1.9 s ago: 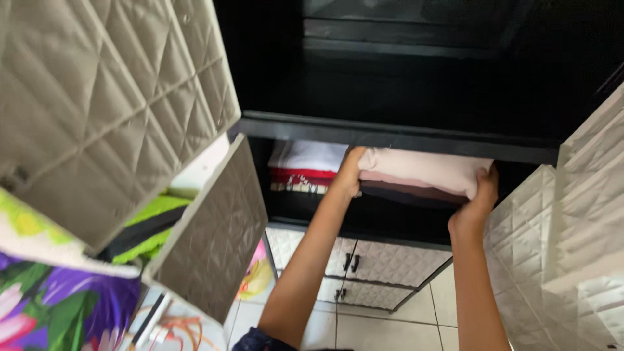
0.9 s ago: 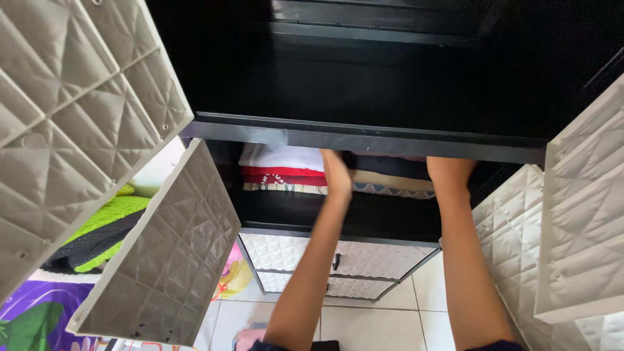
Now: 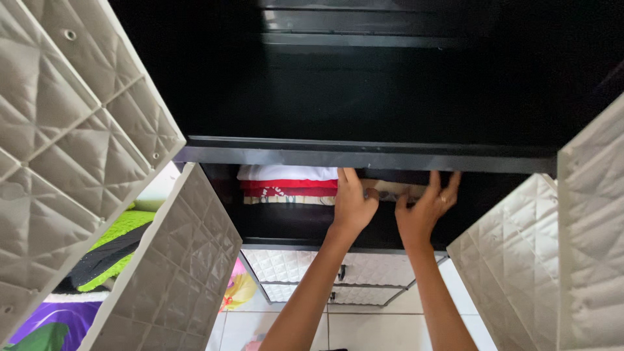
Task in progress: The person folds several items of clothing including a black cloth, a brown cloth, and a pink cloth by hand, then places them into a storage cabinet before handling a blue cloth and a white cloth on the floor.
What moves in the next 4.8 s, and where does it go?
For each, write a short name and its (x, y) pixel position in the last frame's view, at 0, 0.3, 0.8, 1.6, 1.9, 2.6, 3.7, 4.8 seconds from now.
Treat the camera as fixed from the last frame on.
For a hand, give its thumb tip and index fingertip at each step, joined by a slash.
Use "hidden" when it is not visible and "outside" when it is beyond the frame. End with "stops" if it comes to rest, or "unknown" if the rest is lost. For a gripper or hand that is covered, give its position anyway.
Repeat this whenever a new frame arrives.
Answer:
stack of folded clothes with pale pink top: (395, 175) (395, 175) (343, 255) stops
left hand: (370, 191)/(354, 160) (373, 193)/(376, 165) (357, 217)/(357, 187) outside outside unknown
right hand: (401, 191)/(427, 163) (404, 195)/(433, 161) (394, 223)/(398, 201) outside outside unknown

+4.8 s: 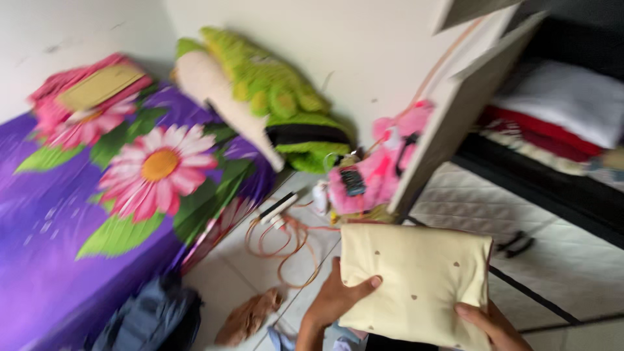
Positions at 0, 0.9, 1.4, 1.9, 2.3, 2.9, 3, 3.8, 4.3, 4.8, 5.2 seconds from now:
stack of folded clothes with cream top: (414, 283) outside (622, 146) (574, 136) outside outside outside outside outside outside outside
left hand: (378, 279)/(352, 260) (544, 195)/(525, 180) (557, 83)/(547, 84) (551, 121)/(513, 108) (590, 138)/(575, 102) (577, 149)/(565, 120) (580, 148)/(578, 117) outside outside (613, 190)/outside (536, 201)/(548, 186)
right hand: (460, 305)/(458, 281) outside outside outside outside (619, 172)/(623, 152) outside (608, 182)/outside (606, 204)/(616, 200) outside (572, 235)/(566, 234)

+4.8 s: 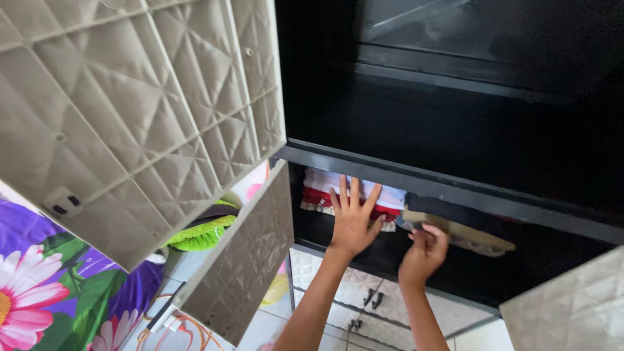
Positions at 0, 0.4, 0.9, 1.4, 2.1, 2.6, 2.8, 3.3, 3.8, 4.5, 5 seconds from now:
left hand: (386, 218)/(377, 185) (340, 252)/(342, 236) outside outside outside outside outside outside outside outside outside
right hand: (421, 229)/(425, 226) (375, 271)/(369, 274) outside outside outside outside outside outside outside outside outside

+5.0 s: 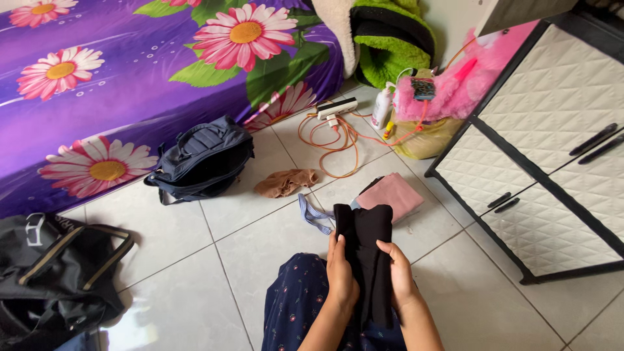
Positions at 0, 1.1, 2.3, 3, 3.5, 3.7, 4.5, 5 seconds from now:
folded black cloth: (367, 261) (393, 246) (330, 263) (277, 245) (259, 236) (260, 234) (264, 232) (264, 232)
folded pink cloth: (392, 195) (392, 195) (392, 195) (392, 195) (392, 195) (392, 195) (394, 199) (355, 192)
left hand: (341, 237)/(343, 224) (375, 234)/(376, 205) (307, 257)/(307, 222) (250, 255)/(251, 242) (255, 262)/(249, 257) (261, 252)/(256, 249) (365, 221)/(366, 219) (307, 214)/(323, 212)
right hand: (380, 243)/(360, 246) (415, 238)/(397, 229) (355, 235)/(364, 223) (297, 248)/(291, 244) (335, 241)/(331, 237) (364, 222)/(358, 221) (403, 212)/(410, 212) (364, 199)/(367, 190)

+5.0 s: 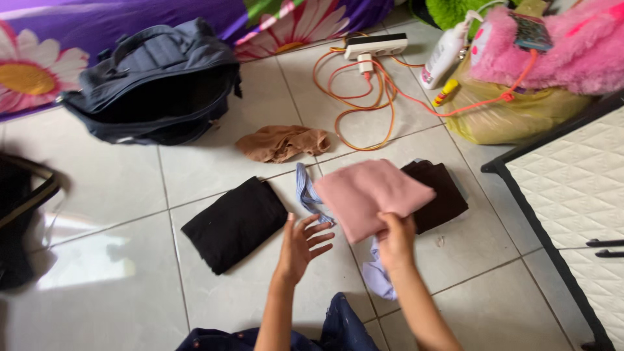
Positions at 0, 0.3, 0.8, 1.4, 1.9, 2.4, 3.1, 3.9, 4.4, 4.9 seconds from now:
folded pink cloth: (372, 198) (305, 232) (300, 240) (305, 241) (297, 246) (232, 315) stops
folded dark brown cloth: (438, 195) (438, 195) (424, 195) (478, 238) stops
light blue cloth: (374, 215) (374, 215) (374, 215) (374, 215) (415, 198) (319, 234) (309, 249) (357, 235) (348, 242) (342, 237)
left hand: (292, 217)/(318, 215) (275, 242)/(277, 240) (274, 253)/(271, 255) (281, 246)/(258, 231) (273, 257)/(261, 257) (239, 242)/(259, 239) (276, 259)/(274, 213) (363, 251)/(349, 223) (330, 241)/(360, 240) (324, 239)/(353, 235)
right hand: (383, 213)/(391, 198) (353, 254)/(357, 248) (427, 202)/(436, 203) (423, 212)/(439, 211) (414, 207)/(420, 190) (353, 244)/(340, 218) (346, 234)/(332, 234) (371, 256)/(353, 231) (347, 245)/(354, 226) (342, 270)/(349, 234)

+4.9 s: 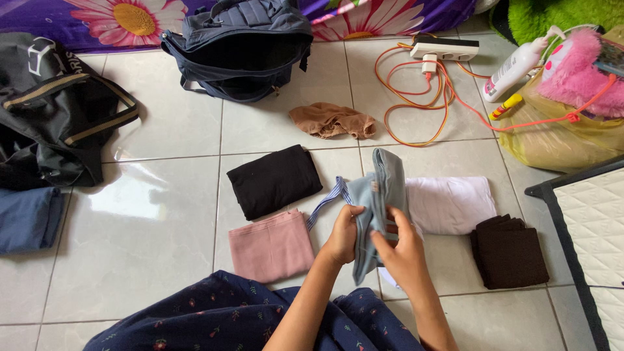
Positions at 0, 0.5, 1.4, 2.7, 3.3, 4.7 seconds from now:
light blue cloth: (376, 211) (378, 218) (262, 234) (150, 299) (152, 291) (111, 333)
left hand: (359, 208)/(386, 212) (379, 231)/(386, 211) (117, 275)/(122, 233) outside/(63, 348) outside (98, 343)/(100, 329)
right hand: (372, 234)/(384, 207) (393, 217)/(386, 214) (386, 208)/(370, 190) (282, 270)/(265, 258) (234, 231)/(241, 205) (203, 288)/(198, 285)

